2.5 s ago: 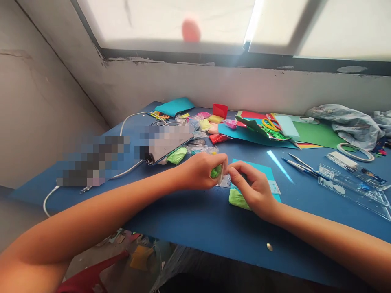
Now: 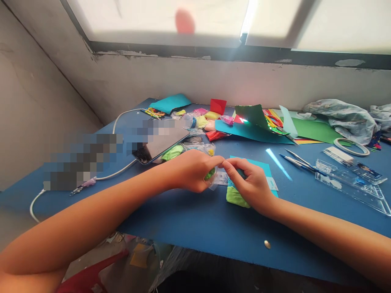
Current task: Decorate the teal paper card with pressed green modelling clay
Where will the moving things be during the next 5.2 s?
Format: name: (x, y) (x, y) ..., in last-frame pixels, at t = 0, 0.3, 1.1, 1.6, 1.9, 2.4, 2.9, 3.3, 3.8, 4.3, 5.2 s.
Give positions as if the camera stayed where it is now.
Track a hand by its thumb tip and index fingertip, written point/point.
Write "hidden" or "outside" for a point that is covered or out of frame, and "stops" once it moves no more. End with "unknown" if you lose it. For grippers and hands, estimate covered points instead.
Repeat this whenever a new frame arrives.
small clear bag of green clay: (211, 174) (211, 174) (219, 172) (226, 160) (223, 160) (220, 153) (222, 157) (224, 160) (224, 156) (224, 164) (221, 154)
lump of dark and bright green clay: (241, 173) (240, 174) (239, 176) (239, 178) (238, 179) (244, 170) (249, 169) (250, 168) (250, 165) (243, 171) (241, 157)
left hand: (210, 174)/(219, 167) (208, 174)/(217, 168) (214, 176)/(235, 162) (222, 165)/(214, 177) (220, 170)/(210, 178) (215, 155)/(207, 166) (220, 164)/(228, 148) (227, 171)/(226, 155) (221, 159)/(218, 157) (211, 163)/(214, 169) (220, 157)/(211, 166)
right hand: (224, 165)/(217, 169) (223, 166)/(217, 169) (226, 169)/(225, 180) (226, 170)/(222, 177) (226, 170)/(228, 183) (233, 163)/(234, 173) (237, 162)/(236, 171) (239, 160)/(237, 168) (233, 160)/(234, 159) (224, 168)/(226, 160) (230, 153)/(230, 157)

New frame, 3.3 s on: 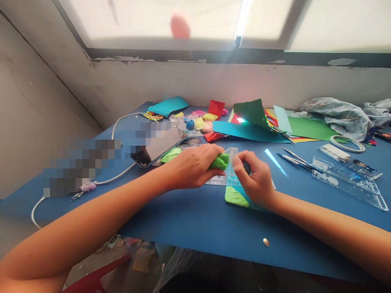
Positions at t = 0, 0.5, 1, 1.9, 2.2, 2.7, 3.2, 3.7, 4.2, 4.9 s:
small clear bag of green clay: (221, 161) (222, 157) (222, 164) (218, 155) (212, 148) (210, 153) (209, 151) (210, 152) (210, 151) (212, 156)
lump of dark and bright green clay: (246, 168) (247, 165) (239, 171) (237, 157) (255, 130) (258, 133) (261, 139) (258, 140) (258, 141) (257, 156)
left hand: (225, 171)/(223, 156) (218, 160)/(216, 158) (209, 164)/(212, 170) (217, 158)/(208, 167) (214, 145)/(201, 156) (224, 153)/(214, 162) (229, 161)/(218, 158) (229, 168)/(219, 160) (229, 162)/(219, 162) (225, 166)/(218, 160)
right hand: (236, 160)/(234, 168) (230, 160)/(230, 160) (222, 169)/(223, 161) (226, 154)/(227, 158) (251, 133)/(252, 136) (256, 122)/(253, 138) (253, 118)/(260, 145) (251, 128)/(250, 137) (248, 134)/(247, 132) (239, 151)/(231, 151)

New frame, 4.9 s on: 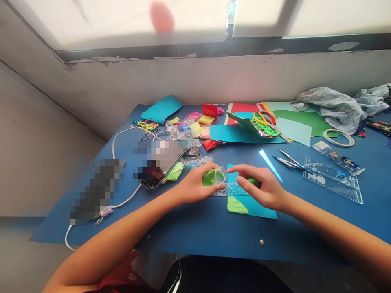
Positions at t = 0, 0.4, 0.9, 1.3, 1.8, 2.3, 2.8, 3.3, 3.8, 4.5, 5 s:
small clear bag of green clay: (213, 177) (213, 180) (216, 175) (216, 175) (217, 180) (231, 176) (229, 189) (230, 196) (228, 169) (217, 172) (204, 176)
lump of dark and bright green clay: (254, 181) (234, 203) (246, 187) (247, 185) (249, 188) (260, 181) (260, 184) (260, 187) (259, 185) hidden hidden
left hand: (226, 188)/(219, 179) (219, 188)/(220, 180) (224, 186)/(219, 175) (223, 174)/(226, 174) (224, 176)/(224, 182) (238, 166)/(235, 173) (238, 173)/(234, 182) (247, 183)/(235, 188) (224, 155)/(229, 163) (219, 159)/(225, 152) (240, 181)/(234, 184)
right hand: (238, 176)/(230, 174) (220, 202)/(209, 186) (225, 183)/(222, 191) (228, 181)/(218, 170) (228, 186)/(217, 179) (240, 175)/(238, 173) (239, 183)/(244, 188) (238, 189)/(251, 192) (242, 175)/(252, 179) (229, 157)/(244, 171) (229, 175)/(212, 160)

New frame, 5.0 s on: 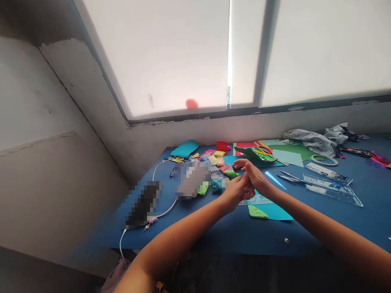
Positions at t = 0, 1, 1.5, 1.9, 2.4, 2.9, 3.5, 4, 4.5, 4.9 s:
lump of dark and bright green clay: hidden (245, 175) (246, 179) (244, 176) (250, 167) (244, 176) (248, 171) (242, 180) (246, 178) (256, 171)
left hand: (251, 168)/(250, 183) (250, 176)/(244, 181) (243, 167)/(249, 180) (245, 172)/(245, 180) (240, 171)/(240, 175) (245, 171)/(249, 179) (243, 170)/(244, 178) (237, 163)/(251, 173) (256, 178)/(251, 185) (249, 176)/(251, 185)
right hand: (245, 164)/(233, 166) (246, 172)/(254, 180) (249, 170)/(237, 168) (241, 182)/(238, 180) (259, 159)/(256, 158) (242, 180)/(233, 173) (254, 166)/(254, 164) (240, 182)/(234, 171) (244, 175)/(245, 178) (263, 153)/(268, 158)

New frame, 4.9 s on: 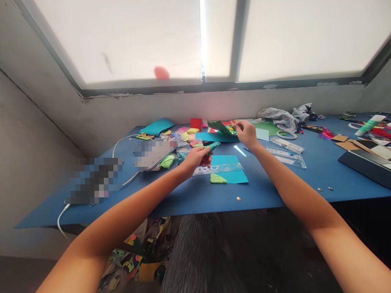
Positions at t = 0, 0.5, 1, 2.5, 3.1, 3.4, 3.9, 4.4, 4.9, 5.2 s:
lump of dark and bright green clay: (219, 142) (207, 150) (217, 142) (208, 150) (217, 144) (217, 142) (212, 154) (228, 135) (212, 148) (211, 148)
left hand: (211, 146)/(211, 154) (210, 142)/(209, 154) (211, 143)/(208, 156) (208, 133)/(214, 155) (212, 144)/(208, 155) (205, 136)/(212, 156) (219, 141)/(212, 158) (206, 133)/(214, 154) (213, 138)/(219, 148) (219, 147)/(215, 150)
right hand: (227, 124)/(233, 129) (201, 143)/(212, 153) (224, 123)/(230, 135) (204, 140)/(203, 150) (217, 131)/(233, 141) (226, 122)/(225, 134) (206, 139)/(220, 150) (234, 113)/(228, 130) (209, 134)/(204, 146) (206, 135)/(205, 147)

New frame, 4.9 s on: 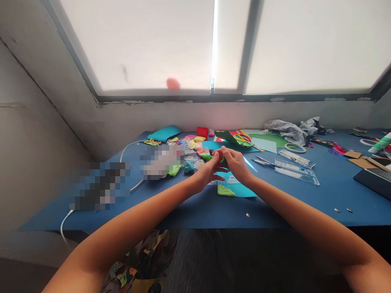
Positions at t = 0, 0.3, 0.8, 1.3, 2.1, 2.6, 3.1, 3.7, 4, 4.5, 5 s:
lump of dark and bright green clay: (222, 159) (220, 158) (219, 159) (218, 159) (238, 153) (228, 169) (237, 156) (231, 159) (228, 160) (231, 156) (230, 163)
left hand: (224, 149)/(229, 158) (229, 158)/(224, 161) (225, 163)/(217, 168) (225, 160)/(221, 168) (235, 161)/(224, 173) (238, 168)/(227, 178) (227, 156)/(222, 169) (236, 160)/(227, 171) (238, 161)/(223, 170) (228, 149)/(226, 166) (235, 164)/(230, 176)
right hand: (220, 145)/(214, 156) (216, 145)/(214, 157) (215, 146)/(223, 163) (223, 146)/(215, 154) (251, 127)/(256, 143) (227, 144)/(230, 166) (254, 123)/(252, 146) (225, 149)/(216, 160) (230, 138)/(237, 161) (251, 128)/(238, 149) (230, 136)/(238, 159)

